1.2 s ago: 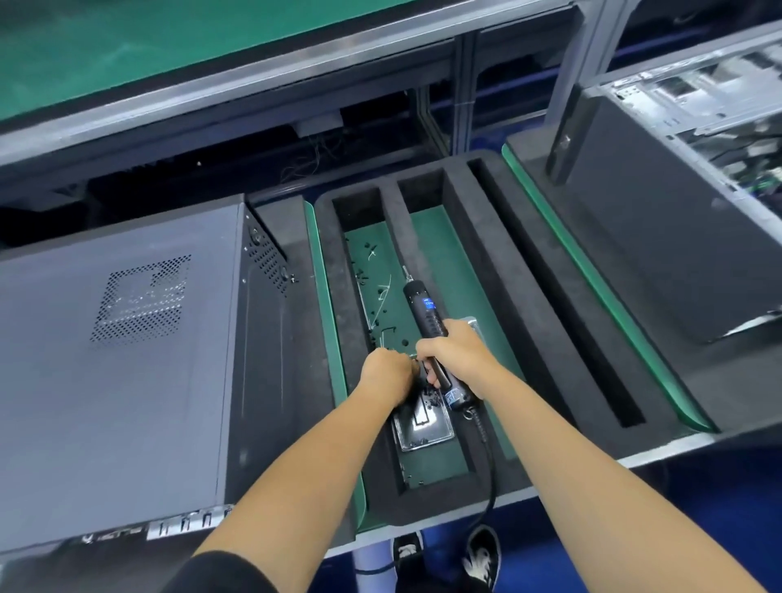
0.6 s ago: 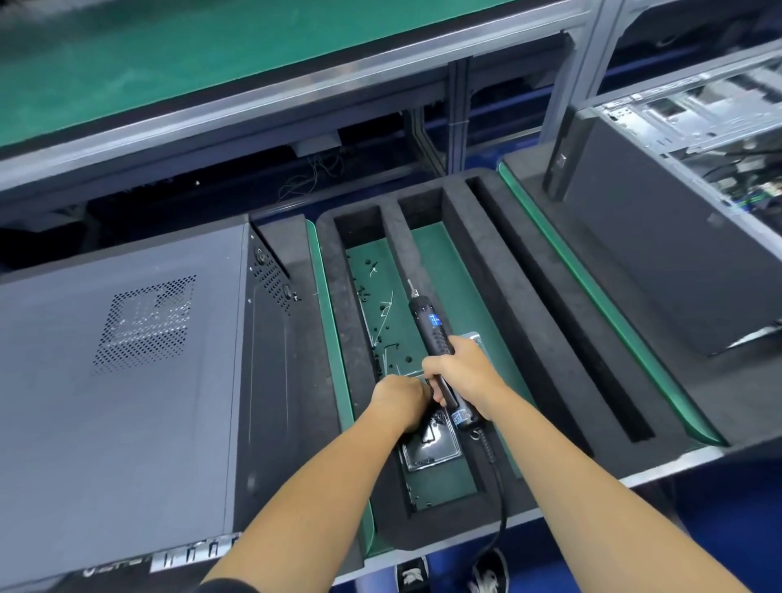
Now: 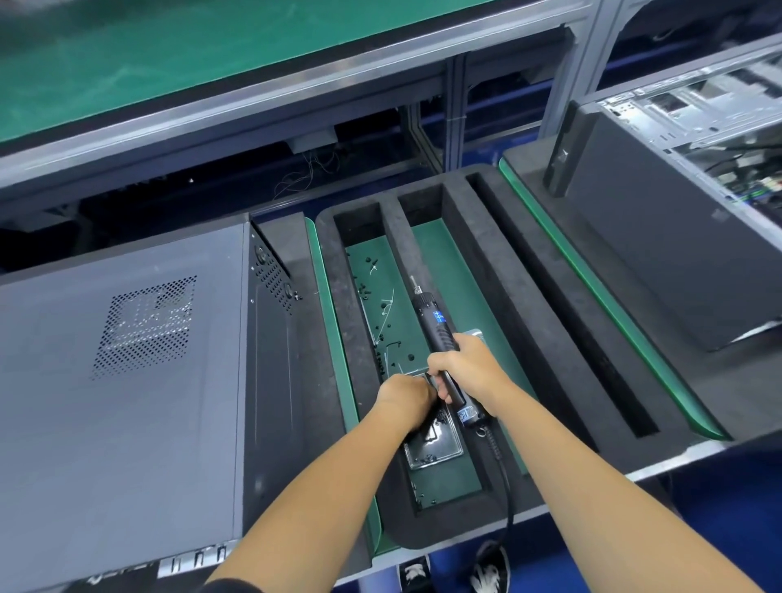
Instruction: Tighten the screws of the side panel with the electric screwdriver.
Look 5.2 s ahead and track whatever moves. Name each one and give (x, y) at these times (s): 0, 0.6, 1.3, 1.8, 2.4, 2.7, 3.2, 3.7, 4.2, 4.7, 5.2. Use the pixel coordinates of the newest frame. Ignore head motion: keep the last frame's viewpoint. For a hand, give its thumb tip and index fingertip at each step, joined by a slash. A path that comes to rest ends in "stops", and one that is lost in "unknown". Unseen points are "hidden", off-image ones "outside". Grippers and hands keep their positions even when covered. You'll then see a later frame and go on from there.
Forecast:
black electric screwdriver: (446, 356) (447, 355) (427, 367) (307, 435) outside outside outside outside outside outside outside
small screw: hidden hidden (376, 251) (222, 294) outside outside outside outside outside outside outside
left hand: (409, 392)/(417, 386) (415, 380)/(431, 387) (381, 253)/(381, 256) (211, 268)/(213, 270) outside outside outside outside outside outside outside
right hand: (434, 371)/(438, 359) (432, 369)/(438, 359) (408, 384)/(416, 369) (279, 465)/(298, 437) outside outside outside outside outside outside outside

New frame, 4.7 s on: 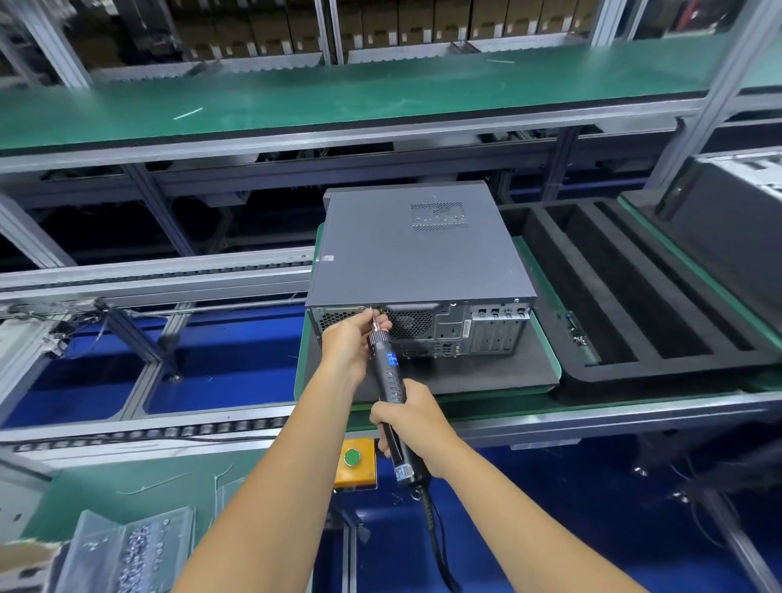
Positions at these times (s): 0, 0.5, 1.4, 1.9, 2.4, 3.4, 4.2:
black electric screwdriver: (395, 406) (392, 404) (380, 400) (385, 396) (390, 402) (403, 404) (445, 272)
left hand: (374, 311)/(380, 314) (372, 308)/(378, 311) (370, 311)/(379, 311) (375, 308)/(379, 310) (374, 309)/(379, 311) (370, 305)/(374, 313) (405, 191)/(437, 213)
right hand: (372, 417)/(383, 403) (369, 413)/(377, 397) (349, 410)/(357, 395) (353, 403)/(366, 390) (360, 414)/(370, 399) (375, 415)/(387, 396) (421, 289)/(431, 279)

